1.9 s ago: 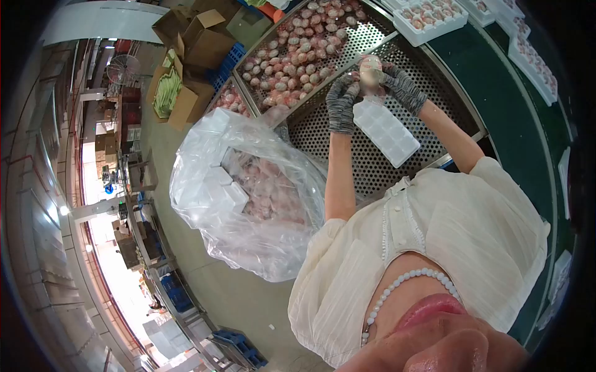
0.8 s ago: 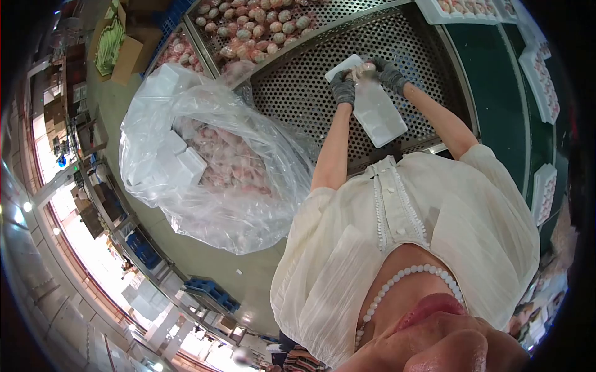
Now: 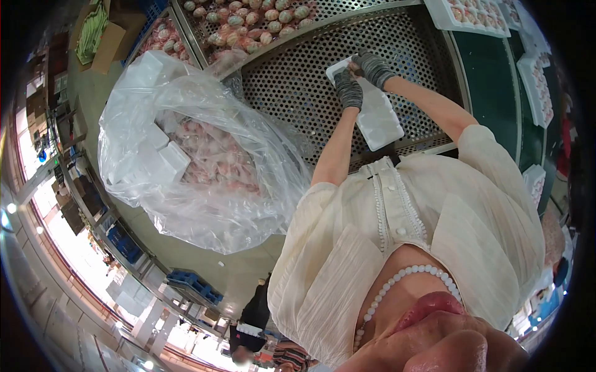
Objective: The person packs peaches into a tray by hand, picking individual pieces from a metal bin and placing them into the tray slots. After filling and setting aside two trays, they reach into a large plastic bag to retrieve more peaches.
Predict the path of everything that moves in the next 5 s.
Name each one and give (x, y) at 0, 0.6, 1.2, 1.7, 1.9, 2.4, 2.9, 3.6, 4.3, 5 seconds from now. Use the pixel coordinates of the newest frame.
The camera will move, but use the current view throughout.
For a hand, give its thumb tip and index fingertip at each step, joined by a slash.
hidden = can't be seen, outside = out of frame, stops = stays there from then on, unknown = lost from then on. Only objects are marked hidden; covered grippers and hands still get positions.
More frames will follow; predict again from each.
plastic-wrapped egg-shaped piece: hidden hidden hidden outside outside outside (399, 83) (362, 98) (340, 69) (336, 71)
plastic-wrapped egg-shaped piece: hidden hidden hidden hidden hidden outside (351, 94) (348, 120) hidden hidden
left hand: (351, 77)/(348, 69) (351, 81)/(348, 73) (350, 78)/(348, 69) (347, 76)/(347, 70) (348, 77)/(348, 69) (337, 49)/(334, 44) (354, 90)/(358, 85) (351, 107)/(350, 103) (343, 85)/(334, 72) (346, 93)/(335, 75)
right hand: (359, 71)/(359, 64) (354, 68)/(359, 66) outside outside outside outside (408, 86)/(396, 74) (367, 106)/(359, 92) (343, 75)/(338, 62) (340, 74)/(342, 70)

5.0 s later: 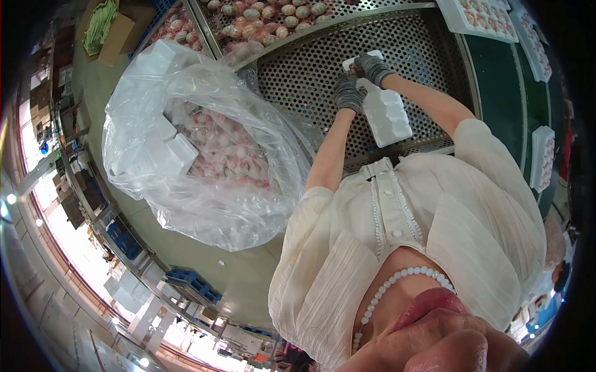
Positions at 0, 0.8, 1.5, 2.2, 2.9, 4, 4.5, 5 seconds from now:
plastic-wrapped egg-shaped piece: hidden (370, 82) (445, 148) hidden hidden hidden hidden hidden
plastic-wrapped egg-shaped piece: hidden hidden hidden hidden hidden (246, 13) (358, 69) (387, 81)
left hand: (362, 90)/(352, 72) (358, 78)/(363, 76) (383, 116)/(382, 115) (380, 113)/(380, 113) (291, 37)/(288, 35) (269, 88)/(244, 87) (347, 69)/(348, 69) (376, 79)/(374, 76)
right hand: (358, 71)/(359, 67) (389, 80)/(382, 77) (451, 157)/(451, 154) (468, 166)/(468, 163) (372, 14)/(369, 6) (253, 21)/(252, 16) (360, 69)/(358, 49) (386, 90)/(387, 74)

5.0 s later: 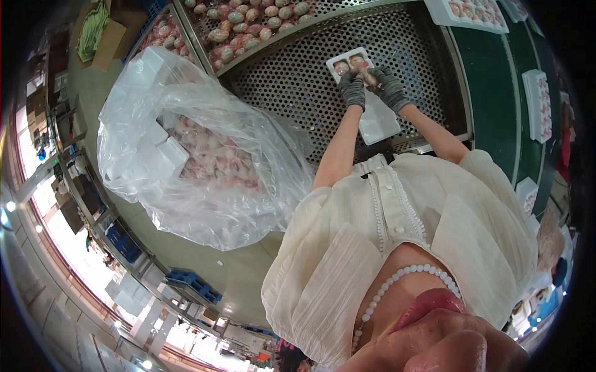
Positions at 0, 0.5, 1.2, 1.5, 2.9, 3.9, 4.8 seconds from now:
left hand: (359, 76)/(357, 73) (359, 78)/(357, 75) (269, 45)/(256, 42) (243, 51)/(237, 47) (348, 100)/(346, 94) (335, 88)/(336, 84) (266, 61)/(264, 61)
right hand: (369, 87)/(368, 70) (368, 79)/(369, 71) (361, 83)/(364, 81) (360, 74)/(360, 76) (351, 94)/(349, 86) (354, 92)/(354, 90) (352, 91)/(355, 90)

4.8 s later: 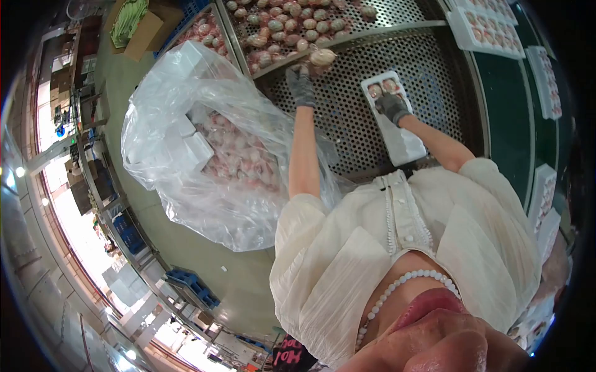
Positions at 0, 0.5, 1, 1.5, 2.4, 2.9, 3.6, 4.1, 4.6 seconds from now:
plastic-wrapped egg-shaped piece: (321, 59) (416, 133) (408, 119) (405, 117) stops
left hand: (305, 68)/(303, 68) (404, 131)/(403, 128) (398, 110)/(392, 109) (400, 119)/(400, 114) (286, 61)/(274, 53) (258, 55)/(257, 53) (281, 63)/(268, 59) (285, 46)/(275, 48) (277, 43)/(277, 44)
right hand: (380, 108)/(383, 107) (412, 132)/(413, 125) (411, 133)/(413, 114) (404, 119)/(407, 113) (395, 122)/(399, 116) (400, 119)/(403, 120) (404, 133)/(407, 121) (400, 117)/(405, 111) (400, 119)/(405, 114)

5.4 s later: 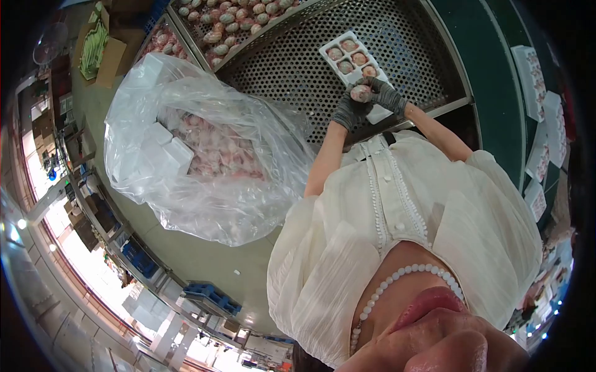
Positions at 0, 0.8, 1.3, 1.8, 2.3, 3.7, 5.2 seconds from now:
plastic-wrapped egg-shaped piece: (360, 93) (365, 75) (353, 80) (354, 80) hidden (358, 82) (358, 82)
plastic-wrapped egg-shaped piece: hidden hidden hidden hidden hidden (376, 104) (377, 89)
left hand: (364, 95)/(369, 89) (362, 86)/(358, 83) (351, 88)/(347, 79) (355, 91)/(350, 81) (331, 66)/(329, 67) (364, 95)/(362, 94) (373, 94)/(373, 87)
right hand: (361, 96)/(358, 83) (364, 82)/(369, 67) (356, 85)/(354, 76) (358, 80)/(356, 79) (357, 83)/(358, 81) (371, 104)/(374, 96) (380, 92)/(381, 86)

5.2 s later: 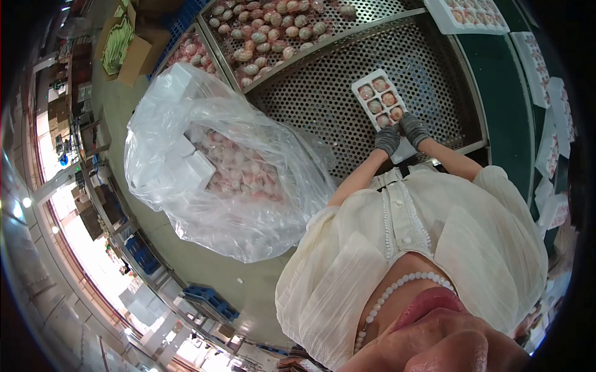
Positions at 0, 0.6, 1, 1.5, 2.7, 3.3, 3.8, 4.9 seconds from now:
plastic-wrapped egg-shaped piece: hidden (287, 49) (287, 46) (368, 76) (395, 138) (390, 137) (389, 136) (388, 127)
left hand: (396, 134)/(397, 127) (308, 47)/(303, 50) (308, 42)/(303, 44) (362, 77)/(364, 73) (387, 140)/(386, 135) (388, 144)/(387, 136) (385, 144)/(387, 137) (250, 55)/(244, 54)
right hand: (403, 133)/(404, 127) (386, 83)/(392, 81) (340, 15)/(341, 11) (368, 94)/(366, 85) (397, 143)/(399, 135) (392, 142)/(392, 136) (394, 137)/(394, 134) (389, 129)/(389, 123)

